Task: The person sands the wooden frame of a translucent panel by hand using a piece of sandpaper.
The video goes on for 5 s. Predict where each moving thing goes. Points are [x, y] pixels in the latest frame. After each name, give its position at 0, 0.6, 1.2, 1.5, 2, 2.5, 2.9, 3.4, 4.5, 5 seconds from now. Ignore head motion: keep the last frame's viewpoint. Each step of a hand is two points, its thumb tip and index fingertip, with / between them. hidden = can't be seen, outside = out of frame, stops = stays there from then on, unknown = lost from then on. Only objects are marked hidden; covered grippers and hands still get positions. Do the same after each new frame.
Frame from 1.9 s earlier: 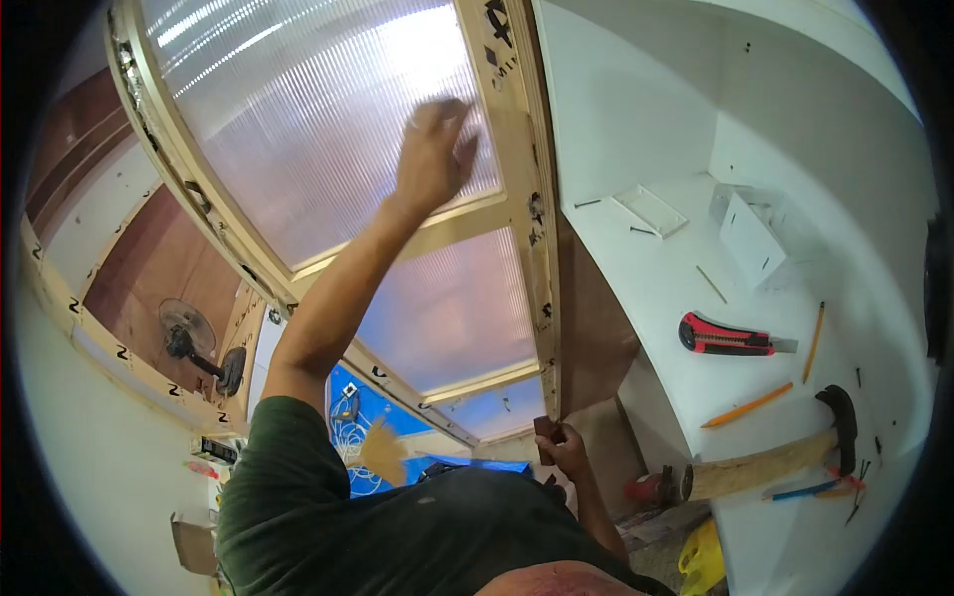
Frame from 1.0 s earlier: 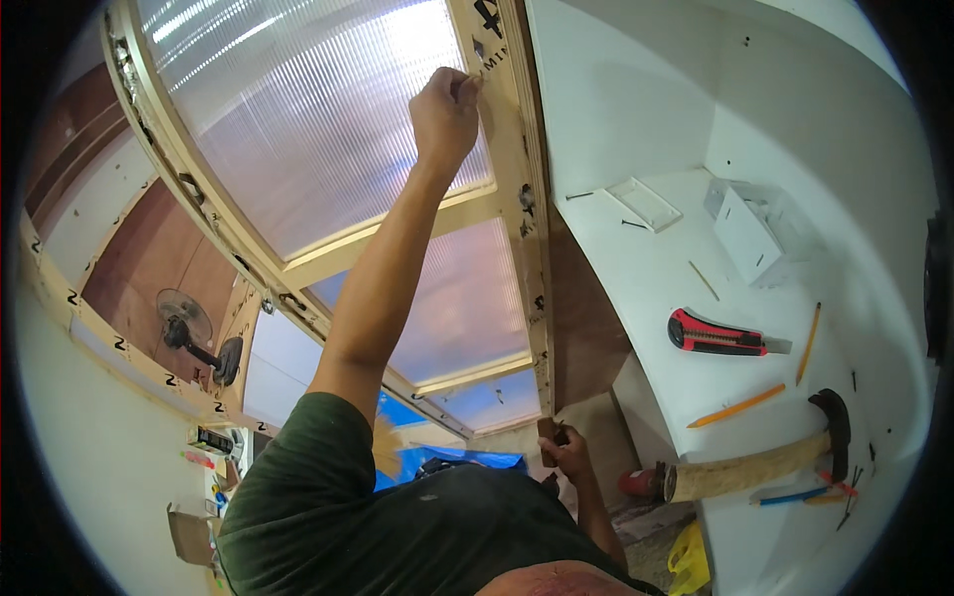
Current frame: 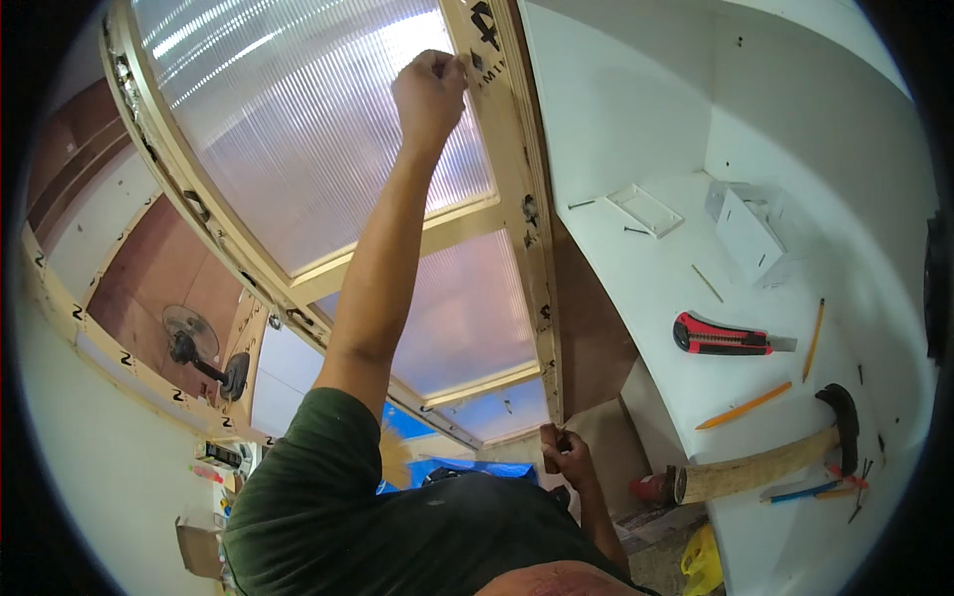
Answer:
small brown wooden sanding block: [553, 446] [550, 438] [495, 297] [479, 292] [484, 198] [505, 180] [528, 165] [520, 155] [509, 116] [502, 67]
left hand: [459, 59]/[456, 68] [444, 79]/[443, 87] [485, 344]/[484, 263] [471, 313]/[486, 256] [485, 215]/[489, 208] [424, 278]/[432, 247] [408, 334]/[415, 319] [418, 362]/[426, 352] [406, 392]/[417, 382] [406, 405]/[417, 397]
right hand: [543, 447]/[554, 437] [540, 443]/[549, 429] [536, 272]/[516, 265] [520, 270]/[490, 266] [477, 237]/[513, 199] [507, 192]/[512, 167] [510, 179]/[548, 159] [503, 166]/[536, 143] [499, 131]/[522, 98] [488, 84]/[515, 49]

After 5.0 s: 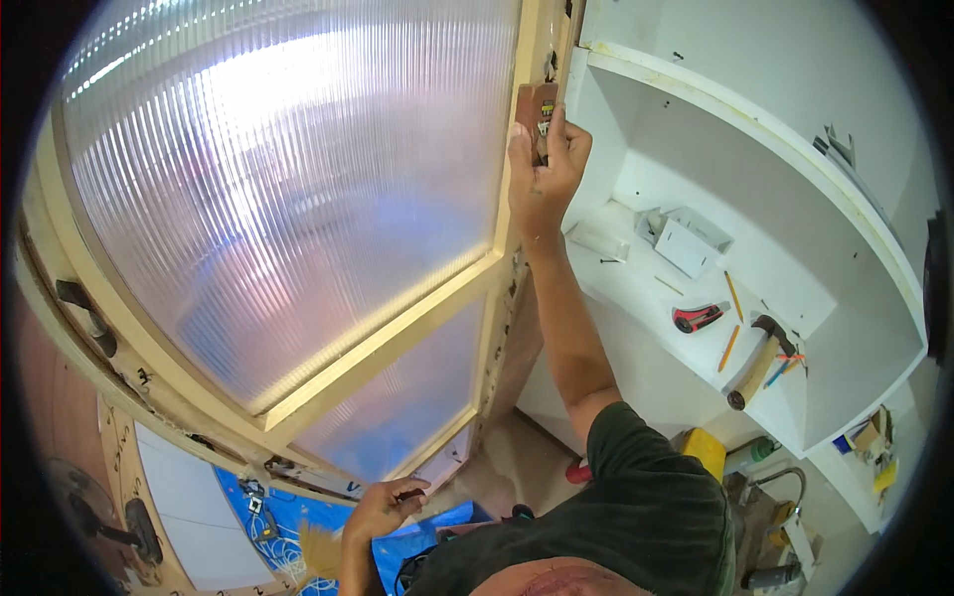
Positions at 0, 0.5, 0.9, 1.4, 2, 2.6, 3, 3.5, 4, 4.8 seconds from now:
small brown wooden sanding block: [537, 119] [541, 71] [553, 14] outside outside outside outside [499, 405] [526, 454] [536, 464]
left hand: [422, 502]/[425, 488] [421, 509]/[427, 495] [413, 508]/[419, 497] [413, 507]/[420, 498] [406, 505]/[412, 494] [372, 512]/[374, 499] [394, 521]/[396, 517] [463, 358]/[458, 338] [508, 219]/[492, 157] [526, 135]/[496, 77]
right hand: [516, 134]/[556, 106] [518, 88]/[563, 64] [531, 28]/[570, 10] outside outside outside outside [491, 415]/[491, 388] [527, 463]/[515, 443] [540, 471]/[525, 456]

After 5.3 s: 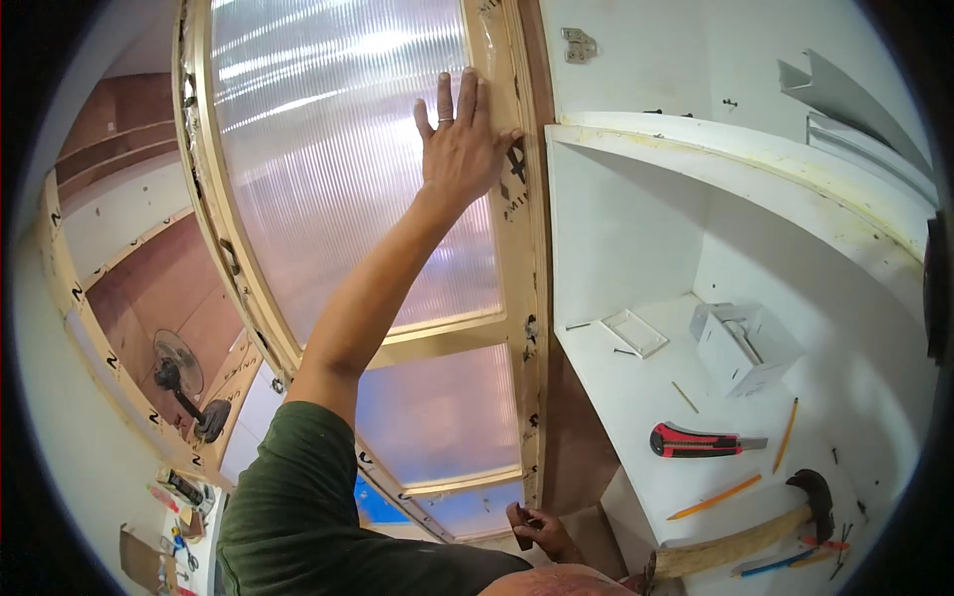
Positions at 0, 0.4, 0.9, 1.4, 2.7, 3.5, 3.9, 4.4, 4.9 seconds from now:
small brown wooden sanding block: [520, 524] [521, 521] [510, 512] [498, 505] [478, 211] [503, 119] [514, 117] [502, 79] [498, 38]
left hand: [517, 131]/[479, 86] [513, 138]/[479, 88] [488, 19]/outside [518, 23]/outside [332, 354]/[328, 318] [249, 335]/[257, 337] stops
right hand: [515, 530]/[515, 513] [517, 527]/[518, 513] [504, 518]/[505, 503] [491, 509]/[496, 491] [465, 219]/[497, 197] [491, 127]/[516, 104] [500, 127]/[526, 106] [491, 91]/[515, 68] [487, 51]/[510, 29]

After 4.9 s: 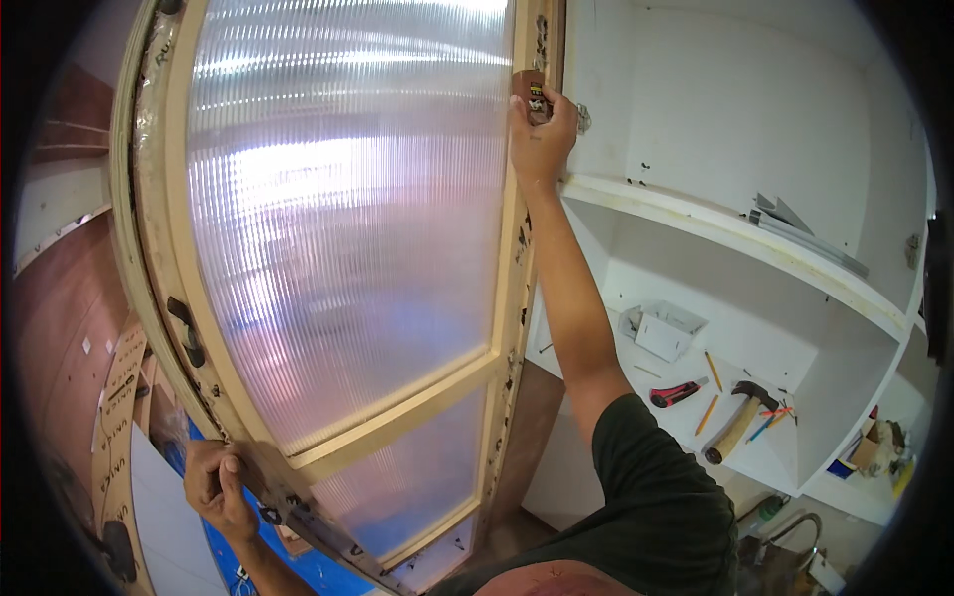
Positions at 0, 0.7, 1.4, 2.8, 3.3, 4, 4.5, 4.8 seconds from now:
small brown wooden sanding block: [531, 95] [541, 15] outside [532, 77] [539, 40] [537, 33] outside outside
left hand: [228, 457]/[231, 459] [234, 456]/[184, 401] [237, 462]/[189, 407] [242, 455]/[184, 407] [242, 455]/[186, 406] [244, 461]/[185, 410] [248, 468]/[185, 409] [245, 473]/[188, 412]
right hand: [516, 103]/[544, 91] [523, 15]/[552, 13] outside [517, 83]/[545, 70] [527, 45]/[551, 38] [521, 37]/[546, 29] outside outside

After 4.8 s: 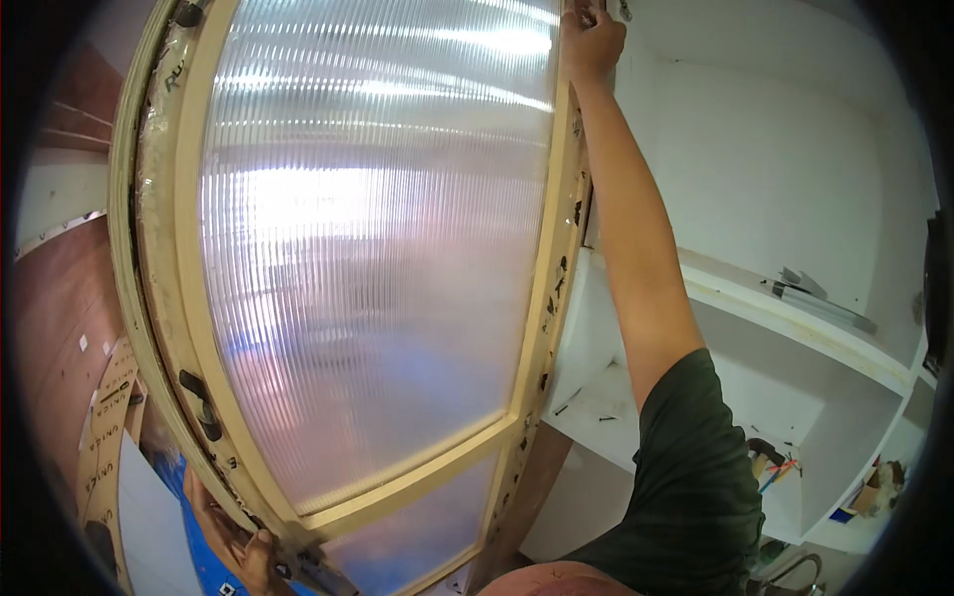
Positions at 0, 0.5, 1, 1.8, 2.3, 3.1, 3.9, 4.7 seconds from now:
small brown wooden sanding block: [583, 12] [584, 3] [592, 39] [604, 122] [570, 168] [564, 104] [572, 27] hidden
left hand: [261, 538]/[194, 463] [261, 539]/[192, 467] [258, 536]/[193, 466] [239, 496]/[196, 447] [226, 483]/[190, 449] [227, 486]/[188, 448] [241, 503]/[193, 458] [243, 508]/[198, 456]
right hand: [564, 11]/[585, 13] outside outside [600, 122]/[615, 120] [558, 174]/[584, 156] [549, 110]/[577, 94] [562, 28]/[582, 29] outside

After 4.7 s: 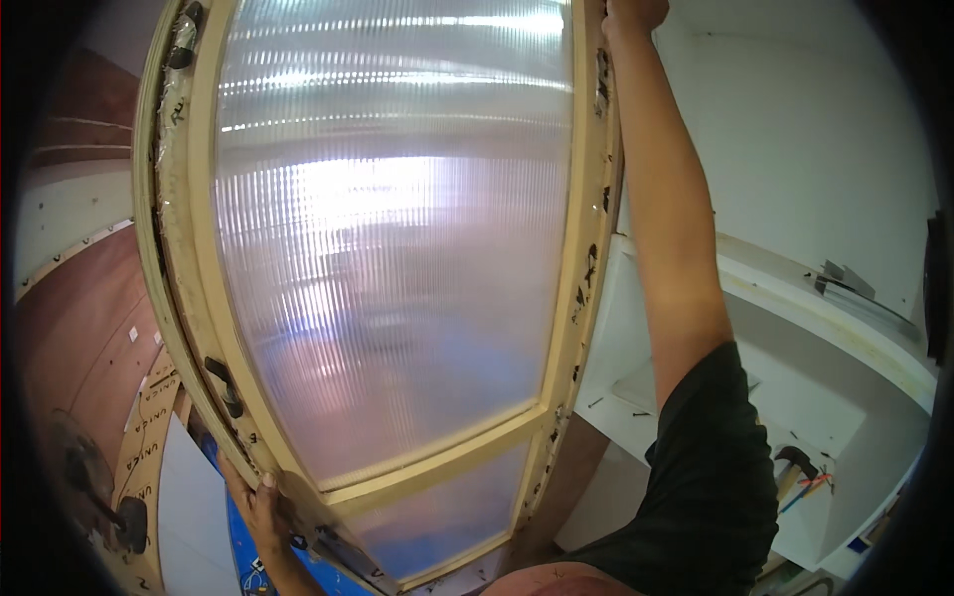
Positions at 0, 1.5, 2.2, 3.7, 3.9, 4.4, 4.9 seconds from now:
small brown wooden sanding block: hidden [600, 2] hidden [585, 113] [584, 82] [589, 33] outside
right hand: outside [588, 4]/[611, 0] outside [569, 118]/[595, 100] [570, 88]/[597, 73] [579, 33]/[595, 30] outside

